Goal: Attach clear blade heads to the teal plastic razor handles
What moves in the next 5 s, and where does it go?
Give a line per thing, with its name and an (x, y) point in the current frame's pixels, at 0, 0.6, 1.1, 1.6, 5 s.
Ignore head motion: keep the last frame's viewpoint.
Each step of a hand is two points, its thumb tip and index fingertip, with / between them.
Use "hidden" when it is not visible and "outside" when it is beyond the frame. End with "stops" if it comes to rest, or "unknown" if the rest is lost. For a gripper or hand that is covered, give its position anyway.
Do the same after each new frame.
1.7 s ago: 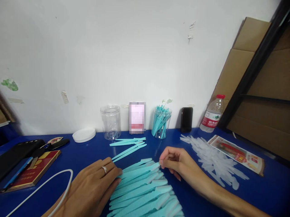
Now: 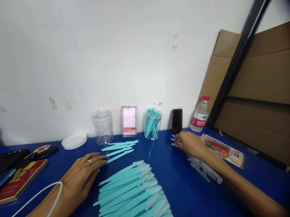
teal razor handle: (117, 157) (115, 159) (113, 162) (112, 161) (115, 160)
pile of clear blade heads: (200, 163) (200, 160) (202, 156) (199, 158) (188, 152)
right hand: (179, 140)/(176, 141) (172, 144)/(172, 141) (187, 131)/(189, 133) (181, 137)/(184, 135) (224, 170)/(222, 165)

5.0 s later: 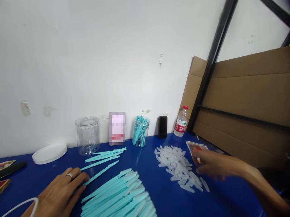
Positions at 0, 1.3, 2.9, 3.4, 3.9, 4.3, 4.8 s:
teal razor handle: (101, 172) (99, 171) (115, 181) (117, 190) (112, 184) (115, 192) (115, 195)
clear blade head: hidden (145, 143) (140, 165) (138, 177) (135, 170) (133, 182) (134, 187)
left hand: (85, 186)/(89, 182) (79, 181)/(82, 180) unknown
right hand: (199, 170)/(197, 166) (145, 144)/(143, 145) (142, 159)/(140, 163) (139, 170)/(139, 179) (135, 166)/(144, 175) (137, 179)/(147, 185) (151, 145)/(159, 153)

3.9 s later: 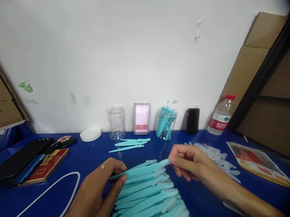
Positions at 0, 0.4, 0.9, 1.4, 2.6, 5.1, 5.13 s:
teal razor handle: (140, 170) (143, 177) (143, 180) hidden hidden hidden hidden
teal razor handle: (127, 148) (127, 148) (127, 148) (127, 148) (123, 158) (144, 175) (146, 174)
clear blade head: (164, 162) (161, 173) (162, 178) hidden hidden hidden hidden
clear blade head: hidden hidden hidden (186, 158) (168, 151) (168, 167) (169, 165)
left hand: (124, 180)/(123, 175) (123, 182)/(126, 182) (118, 167)/(121, 162) (110, 161)/(119, 151) (110, 163)/(111, 164) (123, 177)/(124, 165) (122, 174)/(124, 164)
right hand: (165, 158)/(175, 169) (165, 171)/(177, 181) (180, 138)/(191, 148) (188, 164)/(184, 162) (170, 147)/(174, 151) (171, 163)/(180, 168) (171, 162)/(180, 167)

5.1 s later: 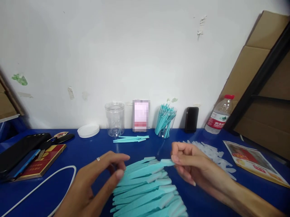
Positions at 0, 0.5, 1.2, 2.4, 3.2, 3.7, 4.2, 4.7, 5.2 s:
teal razor handle: (145, 170) (141, 183) (140, 183) hidden hidden hidden hidden hidden hidden
teal razor handle: (129, 140) (129, 140) (129, 140) hidden (144, 177) (140, 167) (153, 137) (155, 137) (155, 146)
clear blade head: (168, 162) (160, 176) (159, 175) hidden hidden hidden hidden hidden hidden
clear blade head: hidden hidden hidden (167, 156) (162, 171) (162, 161) (173, 138) (175, 136) (174, 141)
left hand: (121, 169)/(123, 160) (120, 159)/(121, 162) (117, 160)/(124, 144) unknown
right hand: (171, 158)/(179, 164) (162, 173)/(172, 177) (183, 132)/(189, 142) (170, 154)/(172, 160) (165, 171)/(169, 174) (164, 165)/(167, 167) (179, 137)/(181, 144) (180, 135)/(182, 141) (178, 142)/(183, 147)

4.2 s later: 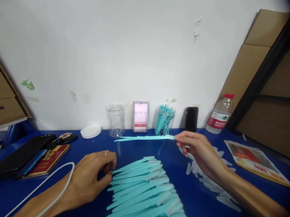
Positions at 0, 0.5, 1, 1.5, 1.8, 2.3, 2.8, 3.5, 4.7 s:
teal razor handle: (152, 137) (154, 137) (155, 145) (154, 162) (154, 161) (154, 161) (156, 159) (156, 158) (158, 140)
clear blade head: (171, 137) (173, 135) (172, 141) (170, 152) (171, 150) (171, 150) (171, 150) (171, 148) (173, 137)
left hand: (108, 172)/(110, 176) (103, 181)/(104, 185) (110, 180)/(110, 186) (101, 208)/(97, 205) (106, 212)/(101, 209) (113, 205)/(108, 209) (105, 189)/(103, 192) (108, 173)/(107, 178) (126, 158)/(134, 157)
right hand: (176, 137)/(179, 143) (177, 135)/(180, 141) (175, 141)/(180, 147) (174, 148)/(178, 155) (174, 146)/(179, 154) (173, 146)/(179, 154) (172, 144)/(182, 155) (172, 142)/(182, 153) (177, 133)/(182, 142)

